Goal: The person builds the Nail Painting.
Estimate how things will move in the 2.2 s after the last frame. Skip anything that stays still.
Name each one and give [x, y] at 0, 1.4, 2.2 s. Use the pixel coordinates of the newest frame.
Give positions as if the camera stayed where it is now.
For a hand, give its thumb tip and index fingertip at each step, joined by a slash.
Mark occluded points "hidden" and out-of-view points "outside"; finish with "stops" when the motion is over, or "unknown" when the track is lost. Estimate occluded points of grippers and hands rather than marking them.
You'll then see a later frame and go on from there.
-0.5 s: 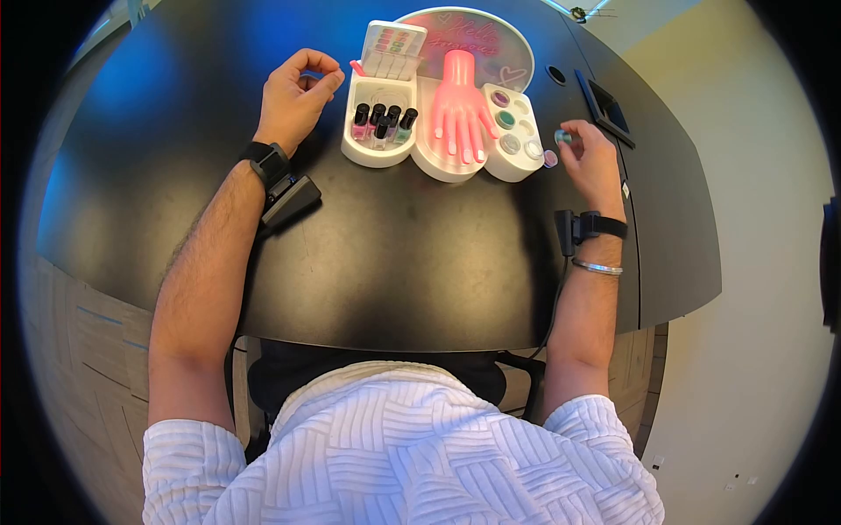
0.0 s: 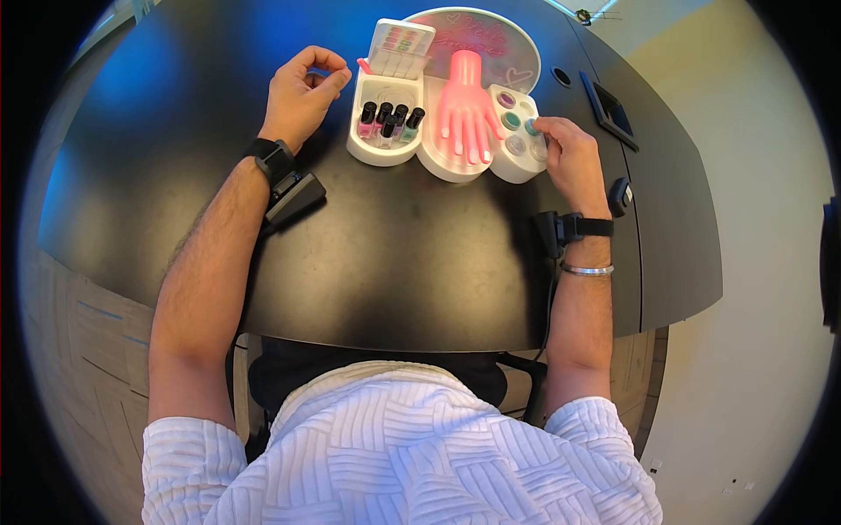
small pink glitter pot: hidden [551, 126] [528, 108]
right hand: [550, 129]/[537, 120] [554, 129]/[556, 122] [550, 121]/[530, 102]

